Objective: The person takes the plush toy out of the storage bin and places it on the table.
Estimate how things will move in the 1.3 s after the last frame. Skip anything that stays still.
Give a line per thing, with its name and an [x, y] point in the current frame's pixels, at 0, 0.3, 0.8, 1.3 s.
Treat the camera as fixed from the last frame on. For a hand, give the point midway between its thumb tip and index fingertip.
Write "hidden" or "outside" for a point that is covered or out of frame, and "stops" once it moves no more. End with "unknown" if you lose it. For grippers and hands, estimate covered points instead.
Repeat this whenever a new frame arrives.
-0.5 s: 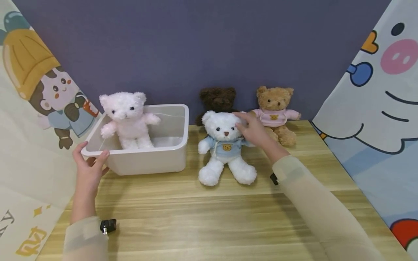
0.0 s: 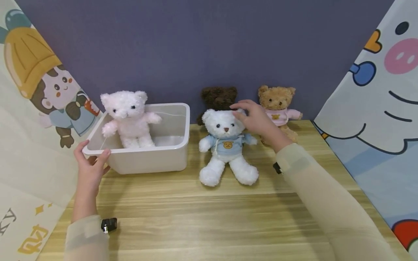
right hand: [233, 110] [230, 107] [223, 94] [199, 84]

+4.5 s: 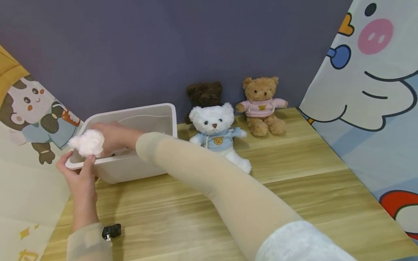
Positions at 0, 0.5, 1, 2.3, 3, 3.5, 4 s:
pale pink plush bear: [98, 146] [101, 143] [102, 129] [182, 116] [271, 116] [300, 128] [288, 139]
right hand: [93, 142] [98, 133] [99, 113] [234, 119] [318, 120] [343, 127] [309, 135]

